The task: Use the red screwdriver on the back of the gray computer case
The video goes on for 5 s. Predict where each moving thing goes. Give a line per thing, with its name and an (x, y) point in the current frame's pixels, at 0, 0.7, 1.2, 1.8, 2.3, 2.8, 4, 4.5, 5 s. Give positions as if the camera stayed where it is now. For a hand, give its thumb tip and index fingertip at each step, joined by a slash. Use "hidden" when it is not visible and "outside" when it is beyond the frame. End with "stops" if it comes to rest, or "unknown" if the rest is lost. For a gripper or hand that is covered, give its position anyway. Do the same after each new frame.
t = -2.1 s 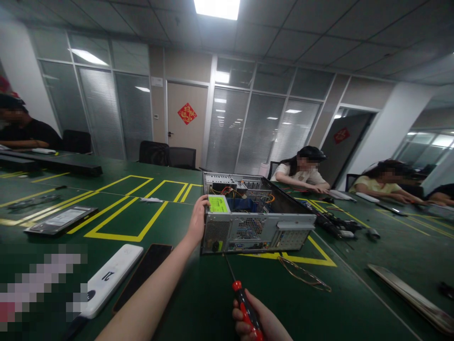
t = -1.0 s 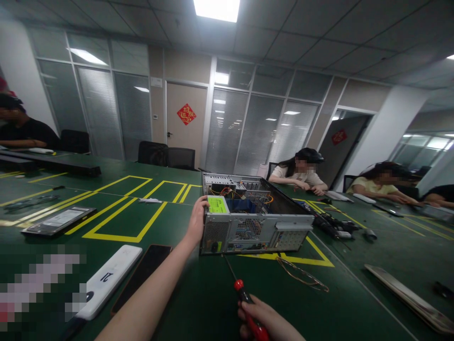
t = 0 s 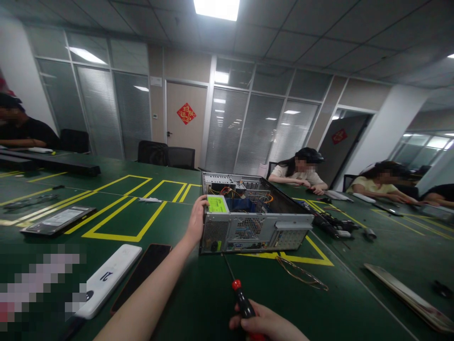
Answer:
right hand: (241, 322)/(236, 308) (250, 332)/(238, 301) (246, 325)/(229, 300) (242, 320)/(235, 312) (247, 334)/(227, 305) (240, 310)/(234, 305) (237, 291)/(236, 310) (241, 294)/(229, 304) (237, 293)/(226, 306)

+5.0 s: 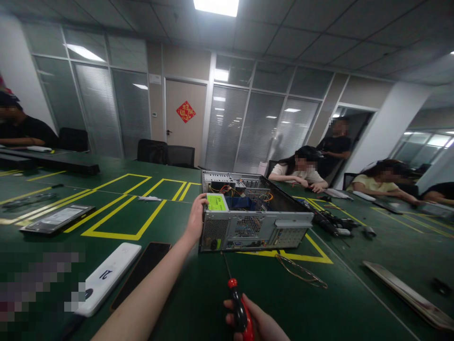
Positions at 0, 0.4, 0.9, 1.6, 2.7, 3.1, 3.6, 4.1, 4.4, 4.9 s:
red and black screwdriver: (236, 296) (242, 296) (241, 295) (242, 296) (241, 296) (241, 296) (239, 295) (243, 294) (239, 296) (244, 289)
right hand: (237, 291)/(226, 304) (236, 292)/(234, 309) (238, 294)/(235, 314) (243, 292)/(234, 312) (237, 292)/(235, 314) (241, 290)/(231, 301) (240, 291)/(229, 301) (242, 290)/(239, 310) (239, 291)/(231, 301) (242, 285)/(232, 298)

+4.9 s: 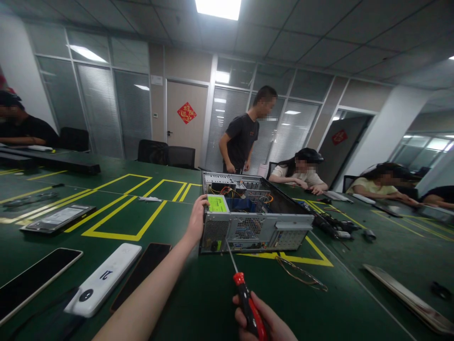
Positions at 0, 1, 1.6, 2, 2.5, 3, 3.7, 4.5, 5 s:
red and black screwdriver: (243, 291) (245, 270) (247, 268) (240, 270) (250, 270) (239, 274) (259, 260) (262, 261) (251, 272)
right hand: (242, 287)/(232, 300) (263, 300)/(241, 272) (255, 274)/(240, 278) (257, 307)/(233, 273) (261, 280)/(242, 278) (247, 299)/(229, 273) (262, 287)/(261, 263) (270, 283)/(271, 267) (264, 285)/(247, 287)

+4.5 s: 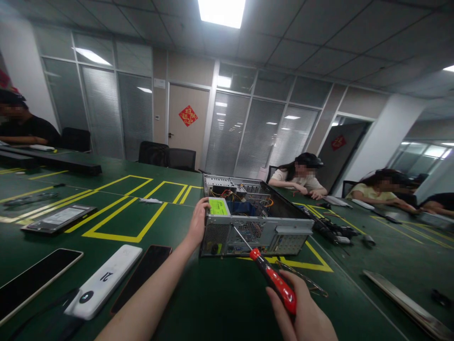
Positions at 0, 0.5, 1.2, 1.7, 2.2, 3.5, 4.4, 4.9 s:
red and black screwdriver: (263, 265) (252, 276) (251, 275) (249, 275) (251, 275) (250, 276) (255, 273) (256, 270)
right hand: (271, 288)/(272, 272) (265, 290)/(248, 292) (260, 281)/(246, 291) (256, 277)/(240, 282) (254, 276)/(243, 285) (254, 278)/(242, 287) (267, 281)/(260, 296) (262, 271)/(255, 280)

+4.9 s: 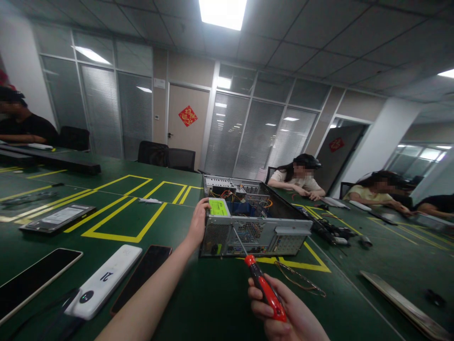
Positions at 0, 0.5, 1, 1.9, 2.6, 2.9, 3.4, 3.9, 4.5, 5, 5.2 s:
red and black screwdriver: (255, 270) (219, 302) (216, 301) (214, 301) (216, 298) (212, 301) (213, 299) (211, 301) (217, 299) (205, 301) (208, 300)
right hand: (261, 270)/(254, 280) (218, 301)/(217, 327) (215, 298)/(212, 323) (214, 303)/(206, 318) (222, 315)/(212, 323) (220, 327)/(202, 317) (221, 321)/(204, 329) (220, 331)/(200, 317) (220, 313)/(210, 326) outside/(195, 318) (217, 328)/(202, 324)

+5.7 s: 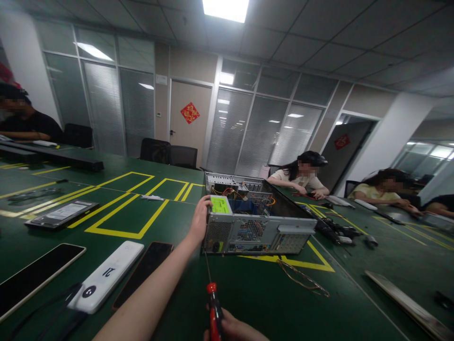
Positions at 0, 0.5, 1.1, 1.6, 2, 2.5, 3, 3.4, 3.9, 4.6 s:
red and black screwdriver: (213, 297) (205, 300) (217, 296) (217, 297) (214, 296) (210, 296) (214, 296) (222, 293) (213, 295) (210, 295)
right hand: (222, 320)/(204, 308) (217, 336)/(198, 309) (220, 296)/(207, 317) (220, 304)/(214, 317) unknown

